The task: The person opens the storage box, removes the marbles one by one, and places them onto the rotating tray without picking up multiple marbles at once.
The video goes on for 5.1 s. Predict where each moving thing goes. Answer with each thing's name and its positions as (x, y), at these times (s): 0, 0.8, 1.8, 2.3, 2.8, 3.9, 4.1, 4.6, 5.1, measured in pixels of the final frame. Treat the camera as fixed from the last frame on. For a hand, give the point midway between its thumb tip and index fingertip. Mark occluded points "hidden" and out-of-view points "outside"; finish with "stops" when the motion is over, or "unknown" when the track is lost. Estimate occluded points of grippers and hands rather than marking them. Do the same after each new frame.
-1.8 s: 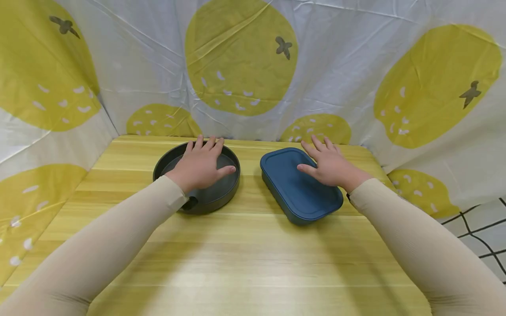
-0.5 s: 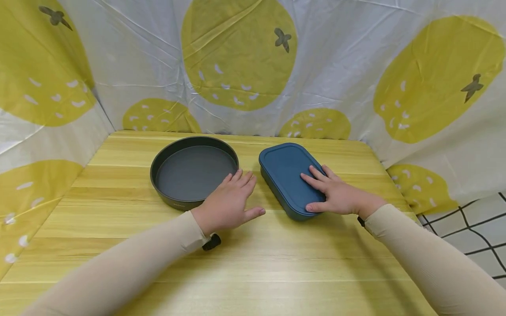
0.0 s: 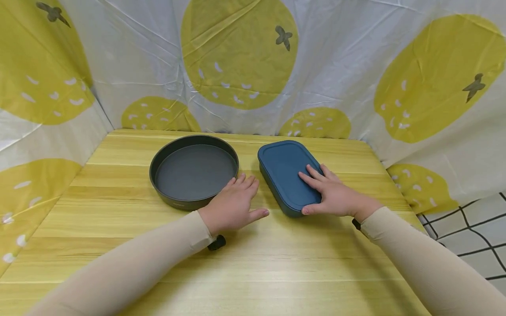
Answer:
blue storage box: (292, 184) (289, 175) stops
blue box lid: (294, 176) (288, 166) (289, 166) (289, 166) (289, 165) (297, 135) (306, 136) (318, 144) (325, 156)
left hand: (269, 197) (276, 193) (276, 189) stops
right hand: (306, 192) (288, 187) (282, 193) (282, 193) (283, 191) (314, 156) (325, 151) (341, 149) (352, 153)

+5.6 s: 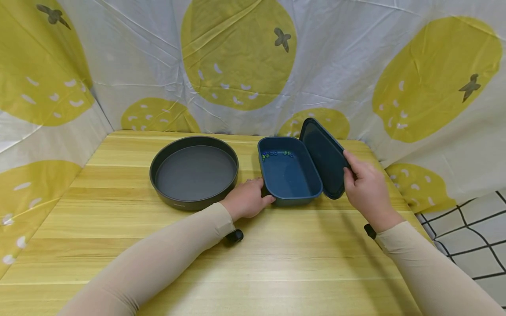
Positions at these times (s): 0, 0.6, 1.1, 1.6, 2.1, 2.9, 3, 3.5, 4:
blue box lid: (325, 157) (332, 159) (340, 163) (341, 167) (337, 170) stops
right hand: (351, 159) (357, 166) (365, 175) (367, 180) (367, 185) (364, 184) (364, 183) (353, 163) (322, 139)

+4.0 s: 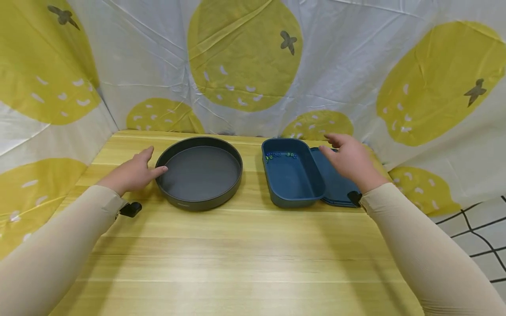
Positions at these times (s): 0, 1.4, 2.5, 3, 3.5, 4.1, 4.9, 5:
clear greenish marble: hidden hidden hidden hidden (272, 156) (253, 147) (225, 160) (188, 153)
left hand: (165, 156) (171, 164) (171, 165) unknown
right hand: (326, 141) (276, 159) (272, 165) (272, 165) (275, 158) (256, 149) (230, 162) (230, 161)

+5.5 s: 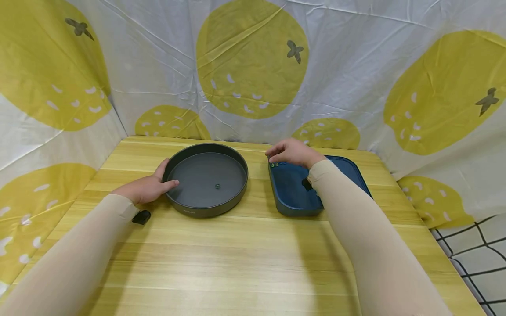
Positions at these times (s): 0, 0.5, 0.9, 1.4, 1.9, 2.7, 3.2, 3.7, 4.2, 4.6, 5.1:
yellow-green marble: hidden hidden hidden hidden hidden hidden (275, 176) (276, 176) (276, 165) (268, 155) (240, 159)
right hand: (272, 158) (284, 164) (284, 167) (280, 170) (279, 174) (278, 176) (279, 177) (279, 175) (281, 166) (272, 156) (245, 161)

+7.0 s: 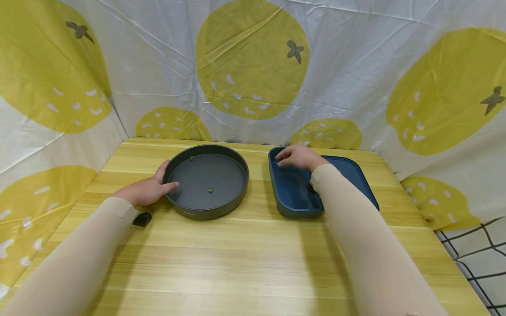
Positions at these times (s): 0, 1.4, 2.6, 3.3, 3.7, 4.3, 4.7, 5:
blue marble: hidden hidden hidden (274, 161) (251, 165) (227, 171) (201, 160) (201, 160)
right hand: (281, 162) (280, 178) (281, 180) (279, 167) (256, 167) (233, 172) (235, 168) (250, 163)

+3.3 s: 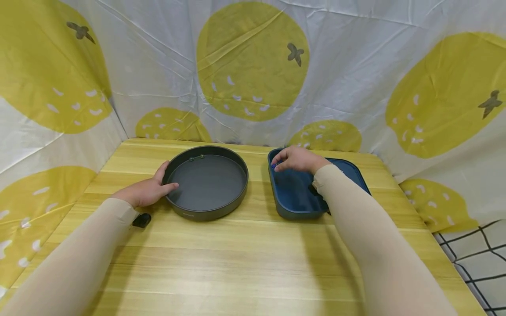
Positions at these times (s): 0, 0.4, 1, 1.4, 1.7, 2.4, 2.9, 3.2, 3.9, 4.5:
blue marble: (274, 162) (251, 166) (227, 171) (201, 161) stops
right hand: (278, 169) (256, 168) (233, 173) (235, 169) (250, 164) (284, 164) (284, 170) (284, 169) (279, 175) (280, 179)

